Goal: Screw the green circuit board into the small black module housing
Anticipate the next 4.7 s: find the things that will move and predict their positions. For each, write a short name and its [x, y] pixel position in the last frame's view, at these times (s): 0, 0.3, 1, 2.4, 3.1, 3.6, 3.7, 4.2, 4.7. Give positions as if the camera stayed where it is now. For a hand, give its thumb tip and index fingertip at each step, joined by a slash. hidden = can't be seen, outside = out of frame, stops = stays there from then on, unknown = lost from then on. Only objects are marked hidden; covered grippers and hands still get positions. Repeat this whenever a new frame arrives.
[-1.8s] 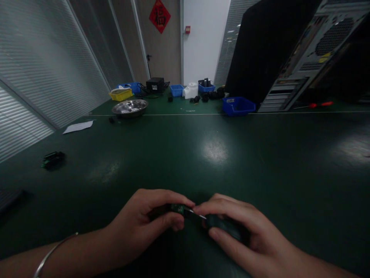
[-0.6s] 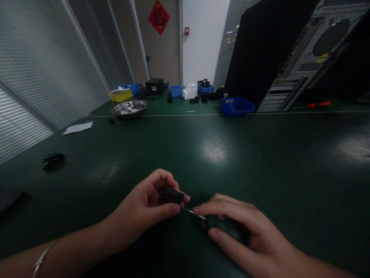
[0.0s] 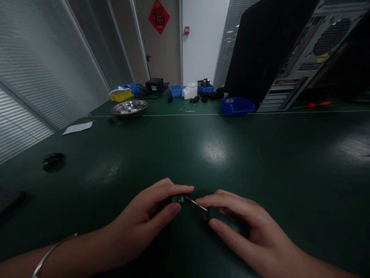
green-handled screwdriver: [219, 218] [218, 219] [218, 223] outside [236, 236] [239, 204] [237, 205] [233, 215] [231, 221]
small black module housing: [173, 201] [174, 204] [176, 205] [177, 205] [179, 221] [197, 203] [198, 203] [203, 213] [205, 218]
small green circuit board: [178, 200] [179, 203] [170, 193] hidden [206, 229] [215, 201] [213, 202] [213, 217] [211, 222]
left hand: [179, 205]/[195, 191] [180, 209]/[195, 196] [181, 208]/[196, 205] [183, 215]/[195, 199] [190, 235]/[200, 229] [208, 205]/[200, 194] [207, 205]/[202, 194] [207, 215]/[213, 198] [213, 225]/[216, 208]
right hand: [213, 223]/[198, 204] [212, 226]/[196, 207] [213, 229]/[194, 212] outside [216, 241]/[205, 228] [219, 210]/[215, 196] [218, 211]/[213, 196] [217, 226]/[215, 214] [214, 230]/[212, 221]

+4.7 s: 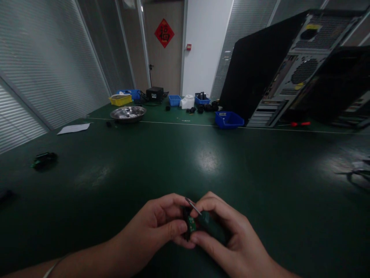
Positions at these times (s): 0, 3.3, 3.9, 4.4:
green-handled screwdriver: [209, 224] hidden [202, 215] [202, 216]
small black module housing: [187, 221] [169, 197] [168, 197] [172, 199]
small green circuit board: [192, 225] [172, 198] stops
left hand: [193, 227]/[198, 212] [175, 203]/[182, 194] [176, 204]/[181, 195] [172, 198]/[182, 197]

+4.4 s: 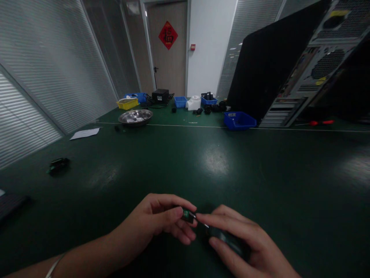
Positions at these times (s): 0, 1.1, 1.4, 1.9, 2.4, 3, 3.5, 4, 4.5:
green-handled screwdriver: [220, 236] [223, 237] [223, 235] [223, 234] [224, 235] [226, 239] [224, 240] [228, 225] [220, 258]
small black module housing: [185, 214] [187, 211] [179, 199] [186, 206] [183, 213] [184, 216] [185, 215] [182, 223] [179, 230]
small green circuit board: [187, 214] [189, 214] [183, 203] [185, 208] [184, 212] hidden hidden [192, 259] [197, 259]
left hand: [186, 213]/[197, 211] [188, 210]/[193, 201] [184, 200]/[184, 195] [185, 205]/[195, 199] [191, 217]/[202, 212] [186, 214]/[197, 216] [186, 214]/[197, 213] [196, 261]/[205, 254] [194, 242]/[197, 233]
right hand: [214, 242]/[196, 220] [214, 245]/[197, 219] [214, 243]/[198, 218] [216, 241]/[200, 218] [217, 241]/[200, 218] [218, 244]/[199, 222] [217, 247]/[199, 223] [218, 222]/[204, 205] [216, 265]/[201, 255]

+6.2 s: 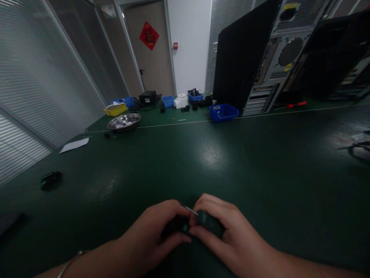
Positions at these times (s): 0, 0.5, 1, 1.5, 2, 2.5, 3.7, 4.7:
green-handled screwdriver: [208, 222] [210, 213] [210, 217] [209, 217] [206, 213] [201, 213] [202, 218] [203, 218]
small black module housing: [177, 224] [176, 205] [176, 204] [175, 202] [175, 201] [170, 196] [170, 204] [171, 202]
small green circuit board: [185, 228] [179, 207] [177, 205] [175, 203] [173, 201] [168, 196] [165, 200] [168, 201]
left hand: [188, 241]/[193, 226] [178, 208]/[182, 196] unknown
right hand: [192, 229]/[192, 231] [192, 223]/[192, 222] [195, 224]/[192, 228] [194, 225]/[191, 229] [196, 214]/[184, 200] [194, 216]/[181, 203] [196, 223]/[180, 208] [196, 223]/[179, 207]

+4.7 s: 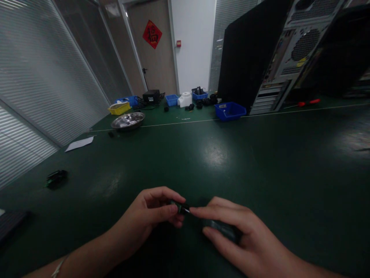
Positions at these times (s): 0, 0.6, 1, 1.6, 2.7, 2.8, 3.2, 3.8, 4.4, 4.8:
green-handled screwdriver: [214, 226] [214, 223] [215, 223] [214, 226] [214, 226] [214, 226] [214, 226] [216, 217] [215, 224] [215, 222]
small black module housing: [179, 207] [173, 189] [179, 201] [181, 206] [182, 209] [182, 210] [181, 206] [172, 226] [173, 201] [176, 196]
small green circuit board: [176, 205] [172, 194] hidden hidden [179, 210] [179, 210] [179, 207] hidden hidden [175, 200]
left hand: [181, 208]/[183, 202] [177, 198]/[180, 189] [179, 204]/[190, 194] [178, 206]/[192, 205] [177, 205]/[191, 205] [178, 204]/[192, 207] [178, 201]/[191, 202] [181, 228]/[195, 218] [182, 210]/[182, 199] [175, 206]/[181, 182]
right hand: [206, 231]/[188, 213] [205, 226]/[190, 209] [207, 227]/[191, 209] [206, 230]/[188, 212] [205, 230]/[188, 211] [206, 231]/[188, 212] [206, 232]/[188, 213] [205, 216]/[193, 202] [205, 227]/[189, 212] [207, 226]/[191, 209]

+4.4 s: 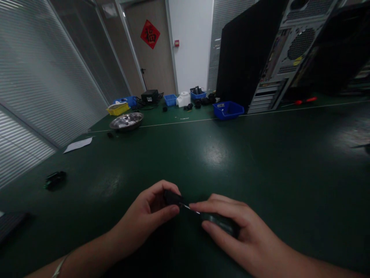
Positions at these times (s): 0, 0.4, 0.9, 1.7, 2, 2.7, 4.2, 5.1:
green-handled screwdriver: [213, 220] [214, 217] [213, 219] [213, 221] [213, 221] [213, 223] [212, 251] [216, 216]
small black module housing: [172, 198] [175, 193] [175, 204] [176, 207] [176, 207] [176, 207] [178, 202] [186, 217]
small green circuit board: hidden [174, 197] [176, 206] [175, 206] [175, 206] [175, 205] [192, 235] [198, 220]
left hand: [181, 206]/[180, 197] [174, 203]/[180, 180] [176, 212]/[187, 192] [175, 209]/[187, 205] [176, 209]/[189, 206] [180, 210]/[191, 206] [181, 210]/[185, 198] [190, 226]/[201, 213]
right hand: [204, 223]/[188, 209] [205, 222]/[190, 205] [204, 222]/[189, 206] [204, 226]/[187, 211] [203, 225]/[186, 210] [205, 228]/[187, 212] [213, 256]/[187, 235] [203, 223]/[201, 228]

